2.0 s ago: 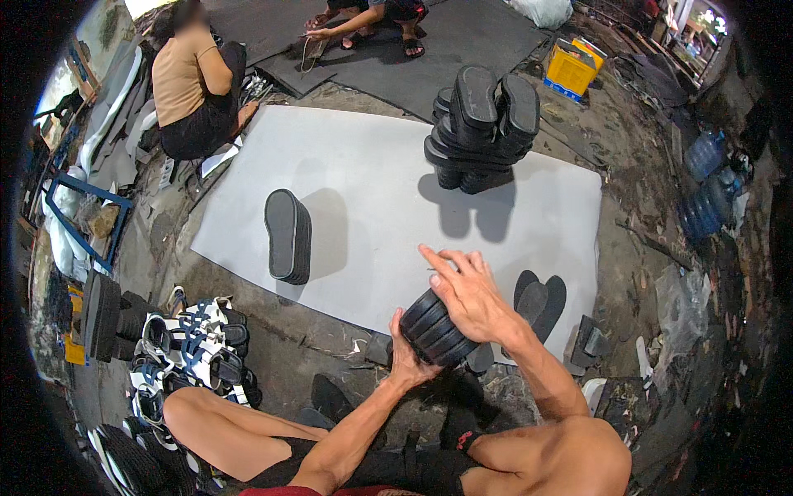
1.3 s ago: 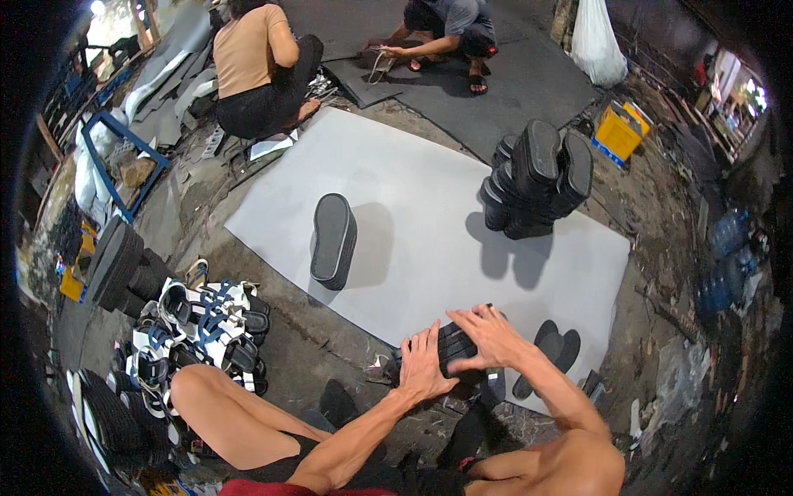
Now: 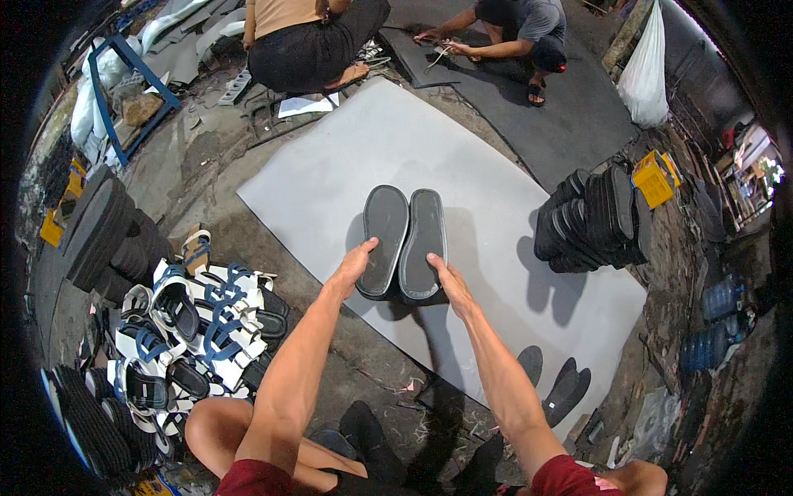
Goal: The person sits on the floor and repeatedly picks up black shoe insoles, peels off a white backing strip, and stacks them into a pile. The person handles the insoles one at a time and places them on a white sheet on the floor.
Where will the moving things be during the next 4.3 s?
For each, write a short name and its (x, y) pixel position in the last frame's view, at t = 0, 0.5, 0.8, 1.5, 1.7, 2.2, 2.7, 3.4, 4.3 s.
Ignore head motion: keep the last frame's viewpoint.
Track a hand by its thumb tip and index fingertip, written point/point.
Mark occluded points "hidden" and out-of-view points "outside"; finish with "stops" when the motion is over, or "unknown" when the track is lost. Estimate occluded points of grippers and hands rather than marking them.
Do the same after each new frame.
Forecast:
stack of black soles: (612, 211) (612, 211) (612, 211) (618, 205) (611, 203) (600, 196) (583, 227) (497, 348) (498, 351)
flat insole template with white label: (529, 368) (529, 368) (529, 368) (498, 372) (499, 372) (603, 335) stops
flat insole template with white label: (563, 392) (563, 392) (563, 392) (563, 392) (563, 392) (563, 392) (573, 390) (612, 360) (612, 360)
left hand: (376, 239)/(377, 248) (365, 232)/(366, 242) (375, 198)/(356, 192) (610, 206)/(597, 215) (605, 201)/(587, 212) (595, 178)/(576, 188) (558, 248)/(549, 234) (473, 380)/(468, 370) (474, 380)/(470, 377)
right hand: (431, 256)/(437, 265) (421, 250)/(426, 267) (510, 321)/(520, 318) (481, 402)/(516, 387) (491, 402)/(521, 385) (582, 369)/(592, 370) (532, 403)/(552, 399) (544, 404)/(561, 406) (518, 405)/(541, 405)

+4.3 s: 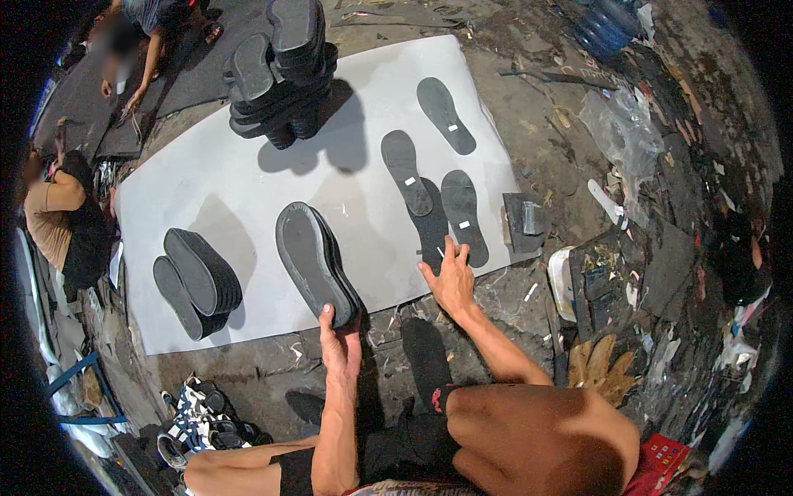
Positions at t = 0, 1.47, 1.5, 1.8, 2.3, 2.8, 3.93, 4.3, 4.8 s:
flat insole template with white label: (432, 231) (348, 217) (337, 218) (310, 267) (313, 265) (312, 263) (319, 270) (314, 270) (316, 256)
thin silver marking pen: (440, 250) (399, 230) (405, 222) hidden hidden hidden (382, 303) (389, 306) (322, 179)
left hand: (326, 306)/(336, 298) (329, 307)/(338, 316) (312, 307)/(322, 312) (286, 236)/(271, 221) (310, 241)/(293, 216) (308, 240)/(291, 215) (306, 236)/(288, 207) (350, 294)/(323, 241) (361, 273)/(344, 251)
right hand: (420, 267)/(449, 240) (377, 254)/(386, 213) (370, 258)/(378, 213) (342, 307)/(351, 255) (340, 310)/(347, 259) (341, 312)/(349, 261) (367, 324)/(372, 288) (371, 323)/(375, 287) (313, 191)/(320, 204)

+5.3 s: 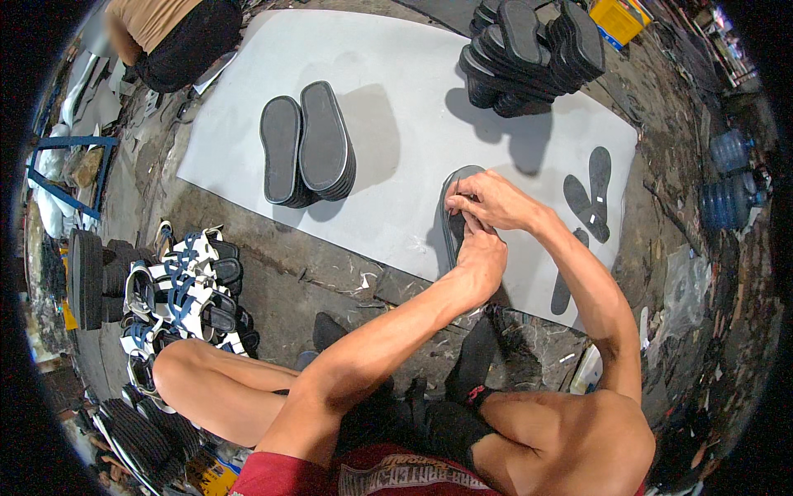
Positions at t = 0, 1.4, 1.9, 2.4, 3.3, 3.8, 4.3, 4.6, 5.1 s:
flat insole template with white label: (462, 219) (468, 231) (473, 220) (468, 220) (475, 231) (502, 207) (464, 227) stops
black rubber sole: hidden hidden hidden hidden hidden (444, 207) (387, 167) stops
thin silver marking pen: (461, 197) (499, 299) hidden hidden (512, 266) (527, 229) hidden hidden hidden
left hand: (483, 267)/(481, 252) (470, 272)/(482, 212) (478, 246)/(486, 203) (483, 240)/(488, 206) (483, 282)/(464, 206) (461, 264)/(415, 213) (462, 205)/(455, 169) stops
right hand: (451, 202)/(453, 203) (495, 317)/(490, 303) (449, 271)/(452, 239) (467, 301)/(462, 282) (510, 255)/(508, 247) (489, 242)/(517, 225) (449, 273)/(484, 243) stops

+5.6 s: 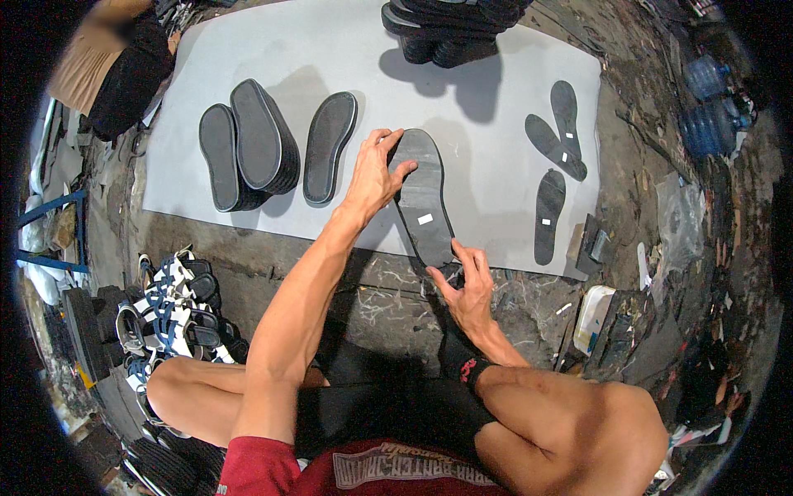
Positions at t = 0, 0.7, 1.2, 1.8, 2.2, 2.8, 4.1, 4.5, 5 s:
flat insole template with white label: (423, 197) (423, 194) (420, 186) (417, 182) (422, 194) (423, 182) (420, 194) (423, 196) (434, 176)
thin silver marking pen: (455, 260) (478, 244) (407, 159) (415, 117) (452, 202) hidden (462, 252) (502, 213) (464, 202)
left hand: (413, 165)/(401, 131) (429, 235)/(430, 174) (448, 228)/(441, 203) (438, 214)/(427, 180) (430, 236)/(429, 173) (438, 211)/(437, 168) (428, 223)/(436, 175) (430, 239)/(421, 180) (438, 250)/(387, 208)
right hand: (431, 272)/(454, 239) (477, 241)/(475, 237) (398, 168)/(401, 166) (405, 121)/(407, 122) (457, 204)/(454, 195) (414, 239)/(408, 211) (457, 256)/(458, 258) (490, 216)/(479, 217) (430, 219)/(458, 192)

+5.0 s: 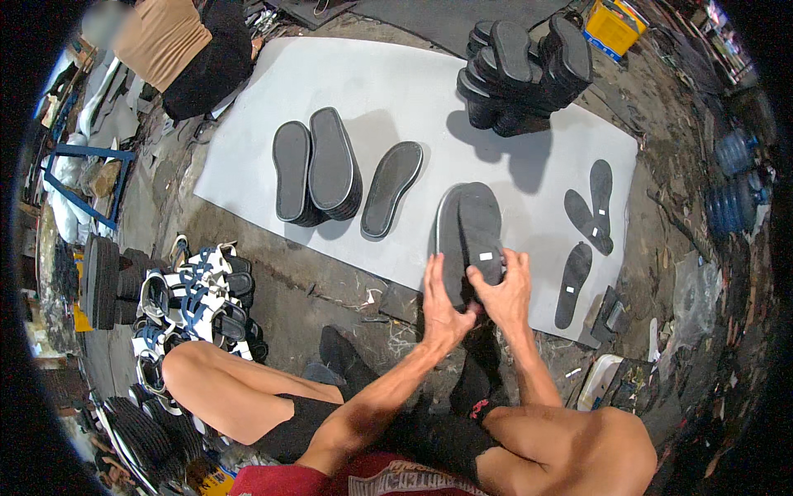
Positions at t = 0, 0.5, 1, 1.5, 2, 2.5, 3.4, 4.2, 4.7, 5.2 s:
flat insole template with white label: (482, 233) (470, 241) (467, 243) (470, 249) (469, 249) (467, 247) (463, 241) (470, 248) (471, 239) (466, 238)
black rubber sole: (452, 244) (386, 184) stops
thin silver marking pen: (503, 260) (495, 276) (492, 279) (492, 285) (487, 309) (489, 309) (457, 208) (496, 310) hidden hidden
left hand: (473, 300)/(436, 254) (465, 222)/(458, 190) (461, 228)/(455, 195) (462, 223)/(464, 188) (462, 222)/(466, 187) (467, 275)/(477, 234) (482, 283)/(479, 256) (470, 283)/(478, 235) (473, 260)/(483, 225) (484, 255)/(482, 229)
right hand: (471, 270)/(500, 251) (455, 285)/(489, 257) (454, 287)/(486, 258) (463, 299)/(495, 267) (465, 313)/(490, 293) (466, 315)/(486, 297) (450, 212)/(452, 212) (494, 326)/(489, 311) (448, 279)/(450, 256) (461, 315)/(462, 307)

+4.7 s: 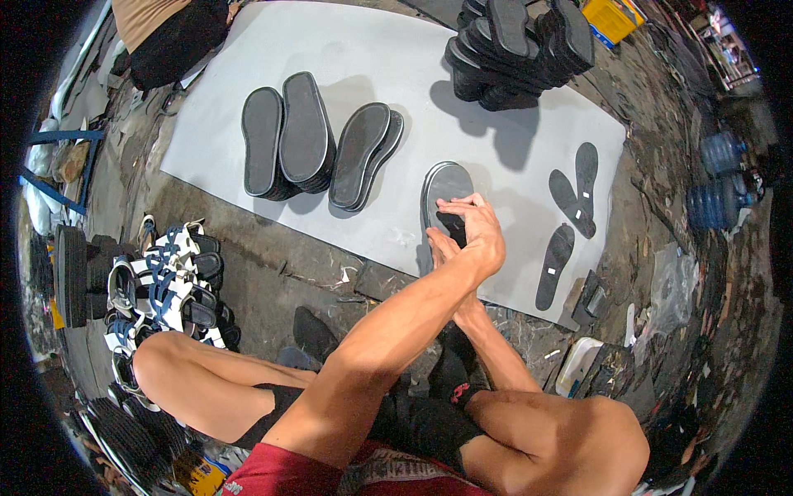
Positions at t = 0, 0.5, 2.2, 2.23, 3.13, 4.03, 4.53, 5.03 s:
thin silver marking pen: hidden hidden (469, 256) (468, 257) (468, 263) (461, 280) (463, 280) (514, 196)
left hand: (451, 237)/(462, 200) (463, 231)/(462, 205) (432, 198)/(429, 165) (435, 199)/(432, 165) (441, 195)/(441, 160) (442, 194)/(446, 161) (439, 264)/(454, 200) (459, 246)/(456, 217)
right hand: (425, 257)/(427, 232) (439, 294)/(440, 286) (430, 260)/(460, 239) (430, 260)/(459, 239) (438, 276)/(471, 247) (441, 284)/(465, 265) (440, 284)/(465, 264) (515, 188)/(500, 195)

